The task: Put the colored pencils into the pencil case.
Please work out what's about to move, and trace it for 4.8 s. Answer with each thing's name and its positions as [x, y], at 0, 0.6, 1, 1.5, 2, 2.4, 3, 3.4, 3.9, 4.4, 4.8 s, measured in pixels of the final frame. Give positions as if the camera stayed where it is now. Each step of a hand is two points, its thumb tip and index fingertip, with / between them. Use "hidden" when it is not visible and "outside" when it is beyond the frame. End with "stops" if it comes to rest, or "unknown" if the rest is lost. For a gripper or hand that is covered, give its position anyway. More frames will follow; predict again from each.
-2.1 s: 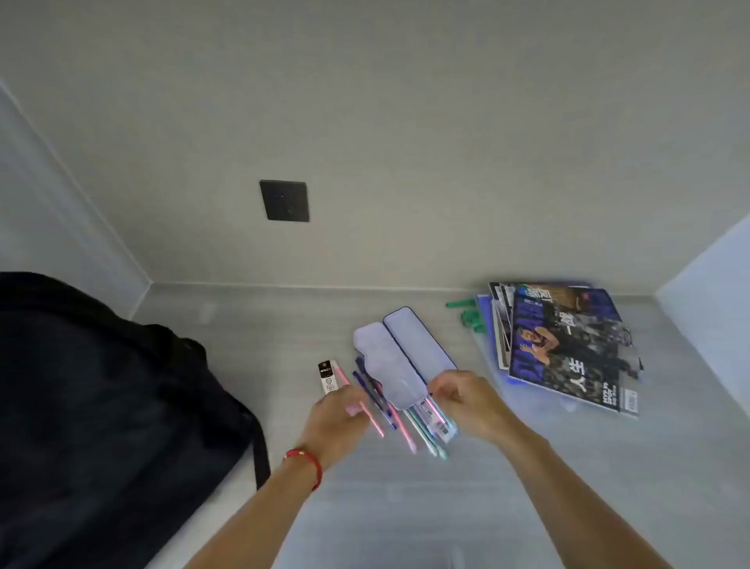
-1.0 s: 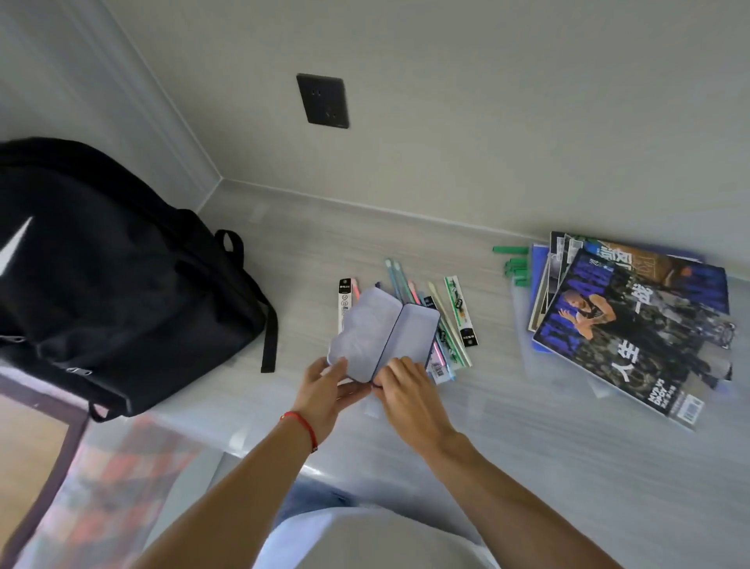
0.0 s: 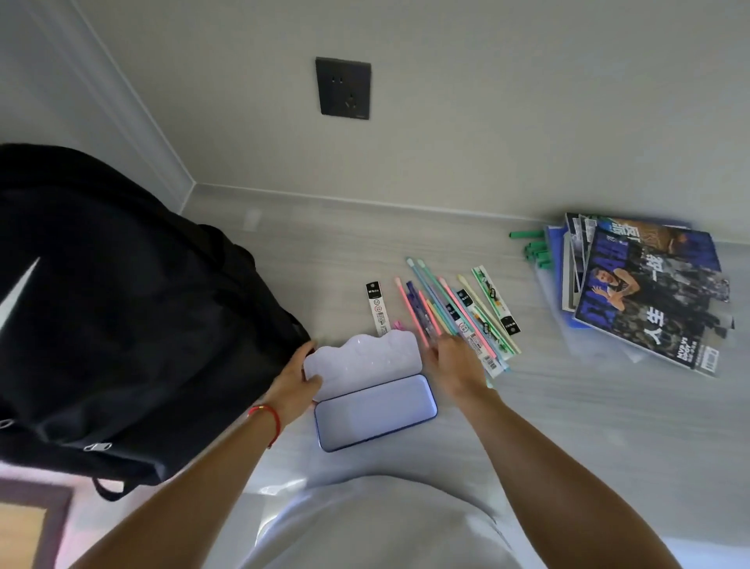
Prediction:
pink pencil: [412, 313] [392, 418] [397, 422] [391, 428] stops
coral pink pencil: [430, 313] [430, 313] [430, 313] [450, 331] [389, 420] [393, 414] [390, 422] stops
pair of green and yellow pencils: [470, 352] [470, 352] [470, 352] [470, 352] [470, 352] [470, 352] [470, 352] [466, 367] [467, 375] [404, 367] [394, 376]
left hand: [318, 380]/[317, 346] [312, 402]/[323, 387] [345, 437]/[360, 432] [345, 435]/[358, 430] [309, 425]/[330, 398] [336, 435]/[359, 414] [347, 437]/[363, 427] [345, 434]/[358, 418] [365, 420]/[379, 411] [415, 405]/[421, 410] [373, 404]/[375, 419]
right hand: [433, 348]/[437, 361] [442, 402]/[445, 401] [457, 378]/[469, 371] [477, 370]/[480, 375] [451, 411]/[454, 411] [442, 408]/[444, 408] [474, 380]/[493, 375] [474, 404]/[489, 405] [481, 414]/[485, 425] [425, 410]/[422, 419] [417, 372]/[423, 337]

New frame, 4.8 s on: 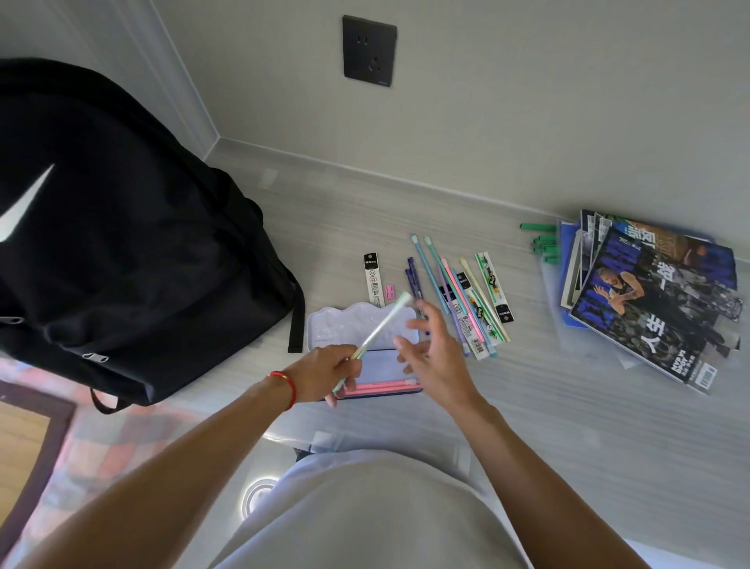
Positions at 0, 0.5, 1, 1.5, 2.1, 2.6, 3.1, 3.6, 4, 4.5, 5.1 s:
pair of green and yellow pencils: [374, 337] [370, 361] [372, 366] [367, 368] stops
light blue pencil: [430, 273] [430, 273] [430, 273] [430, 273] [430, 273] [430, 273] [426, 263] [351, 307] [340, 330] [376, 367] [379, 366]
lilac pencil: [455, 318] [455, 318] [455, 318] [455, 318] [455, 318] [455, 318] [422, 270] [355, 313] [367, 304] [445, 304] [429, 317]
left hand: [353, 363]/[352, 377] [332, 366]/[336, 367] [326, 377]/[330, 373] [315, 380]/[322, 373] [321, 365]/[323, 372] [325, 354]/[338, 349] [307, 339]/[319, 335] [369, 337]/[372, 343] [344, 334]/[349, 339] [340, 368]/[358, 362] [340, 383]/[355, 376]
right hand: [397, 337]/[409, 306] [404, 357]/[409, 353] [401, 371]/[403, 366] [405, 366]/[407, 359] [419, 353]/[423, 354] [459, 332]/[466, 336] [444, 301]/[449, 304] [381, 356]/[384, 367] [391, 360]/[393, 369] [446, 357]/[443, 362] [441, 363]/[441, 368]

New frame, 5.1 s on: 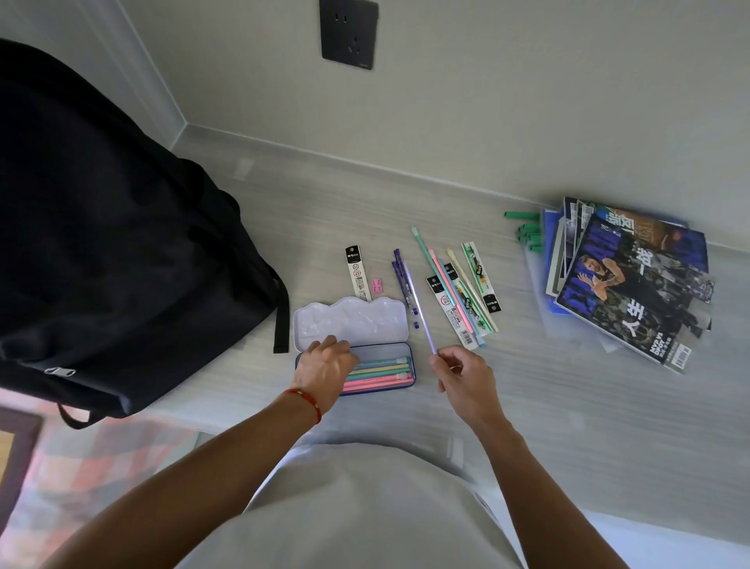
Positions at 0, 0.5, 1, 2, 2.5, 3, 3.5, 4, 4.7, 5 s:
lilac pencil: [420, 311] [379, 338] [391, 312] [359, 356] [355, 359] [353, 359] [367, 360] stops
mint green pencil: [430, 263] [430, 263] [430, 263] [430, 263] [430, 263] [430, 263] [430, 263] [430, 266] [333, 329] [371, 336]
left hand: [330, 382]/[346, 374] [310, 362]/[328, 356] [390, 342]/[382, 328] [314, 360]/[316, 361] [304, 364]/[303, 370] [301, 363]/[301, 370] [303, 367]/[302, 371] [299, 365]/[302, 362] [335, 327]/[343, 328] [359, 342]/[369, 327]
right hand: [433, 357]/[432, 362] [428, 352]/[427, 345] [382, 315]/[381, 311] [387, 363]/[388, 362] [386, 360]/[392, 354] [397, 359]/[397, 352] [417, 337]/[418, 337] [442, 300]/[454, 301] [367, 377]/[367, 383] [416, 331]/[406, 326]

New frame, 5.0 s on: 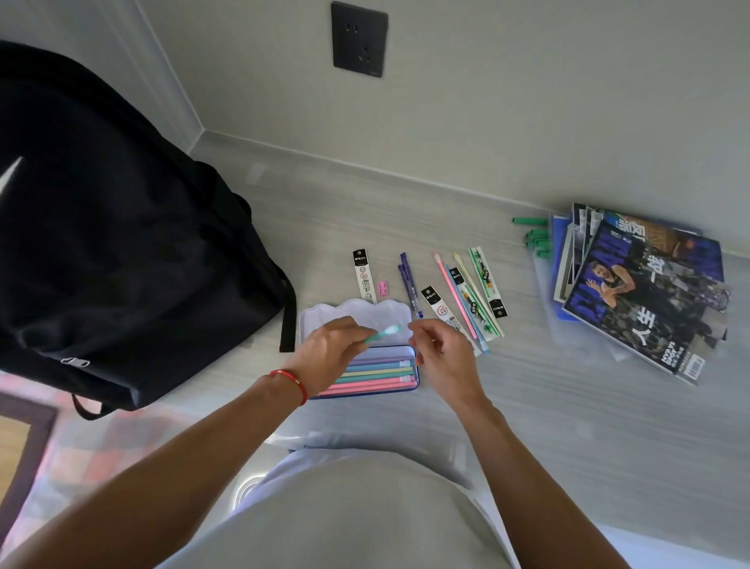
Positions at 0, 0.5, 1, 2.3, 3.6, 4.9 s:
mint green pencil: [375, 337] [377, 351] [376, 353] hidden hidden hidden
pink pencil with pale eraser: [456, 296] [456, 296] [456, 296] [393, 334] [369, 378] [366, 381]
sky blue pencil: [471, 318] [471, 318] [471, 318] [381, 357] [370, 357] [370, 357]
left hand: [363, 342]/[373, 328] [346, 369]/[357, 357] [337, 368]/[355, 350] [367, 333]/[368, 336] [334, 390]/[344, 379] [322, 374]/[335, 365]
right hand: [420, 332]/[410, 328] [423, 354]/[416, 353] [474, 327]/[475, 319] [403, 359]/[396, 357] [410, 383]/[409, 369] [495, 328]/[499, 329]

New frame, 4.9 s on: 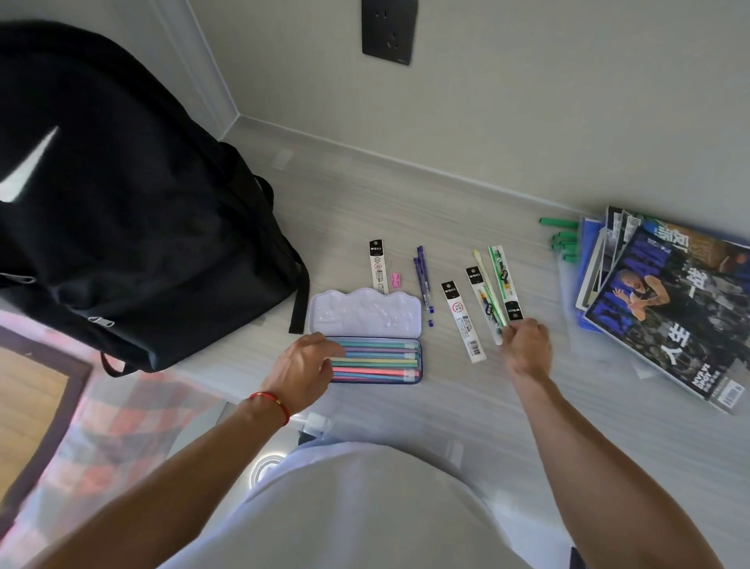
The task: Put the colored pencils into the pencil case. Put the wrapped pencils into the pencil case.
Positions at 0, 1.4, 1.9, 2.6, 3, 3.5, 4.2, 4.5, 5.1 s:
pale yellow pencil: [491, 289] [380, 360] [368, 361] stops
pair of dark blue pens: [423, 283] [423, 283] [422, 280] [418, 325] [367, 344] [364, 349] [372, 347] stops
white wrapped pencil with barcode: [464, 321] [464, 321] [464, 321] [464, 321] [464, 321] [464, 321] [448, 312] [478, 277] [479, 279]
green patterned wrapped pencil: [486, 305] [486, 305] [486, 305] [486, 305] [486, 305] [486, 305] [486, 305] [485, 286] [486, 286]
left hand: [325, 358]/[339, 350] [345, 377]/[366, 363] [345, 372]/[372, 358] [332, 318]/[349, 301] [343, 350]/[349, 340] [331, 354]/[337, 348] [353, 299]/[362, 294] [368, 275]/[363, 270] [380, 275]/[364, 257]
right hand: [508, 331]/[513, 332] [438, 322]/[439, 318] [430, 303]/[443, 299] [429, 351]/[431, 358] [398, 349]/[396, 353] [400, 352]/[395, 346] [468, 341]/[469, 328] [500, 312]/[499, 298] [487, 313]/[513, 294]

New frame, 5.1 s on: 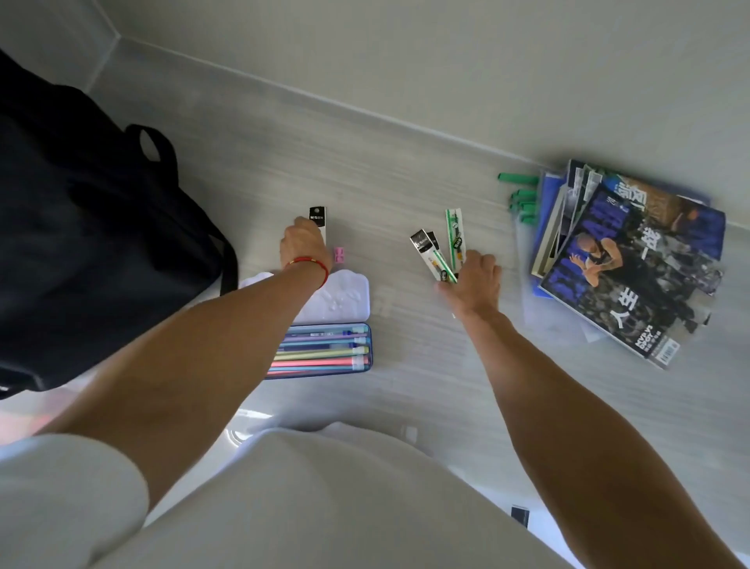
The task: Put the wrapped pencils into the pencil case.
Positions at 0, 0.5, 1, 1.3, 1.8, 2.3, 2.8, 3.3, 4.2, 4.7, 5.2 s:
white wrapped pencil with black top: [318, 230] [350, 208] [327, 263] [309, 311] [277, 341] [288, 351] [293, 348] [304, 352] stops
white wrapped pencil with barcode: [430, 257] [431, 261] [345, 266] [313, 309] [279, 342] [290, 352] [295, 346] [307, 348] [307, 340] stops
green patterned wrapped pencil: [439, 258] [434, 265] [350, 270] [318, 312] [286, 347] [295, 354] [301, 350] [307, 356] stops
green striped wrapped pencil: [457, 242] [438, 248] [313, 269] [317, 319] [292, 341] [308, 339] [310, 338] [314, 346] stops
small pink sharpener: [340, 255] [340, 255] [340, 255] [340, 255] [340, 255] [340, 255] [340, 255] [340, 255] [340, 255] [342, 250] [362, 328]
left hand: [322, 250]/[301, 228] [336, 237]/[342, 229] [343, 307]/[350, 290] [302, 296]/[298, 285] [264, 312]/[257, 311] [263, 322]/[265, 327] [257, 338]/[262, 325] [267, 360]/[270, 334] [264, 357]/[262, 331] [229, 340]/[235, 324] [230, 343]/[232, 325]
right hand: [441, 285]/[468, 263] [433, 292]/[438, 287] [343, 297]/[355, 299] [325, 340]/[339, 321] [325, 348]/[339, 348] [326, 344]/[331, 331] [328, 348]/[338, 331] [339, 348]/[344, 333] [377, 316]/[373, 303] [347, 256]/[345, 250] [358, 336]/[360, 327]

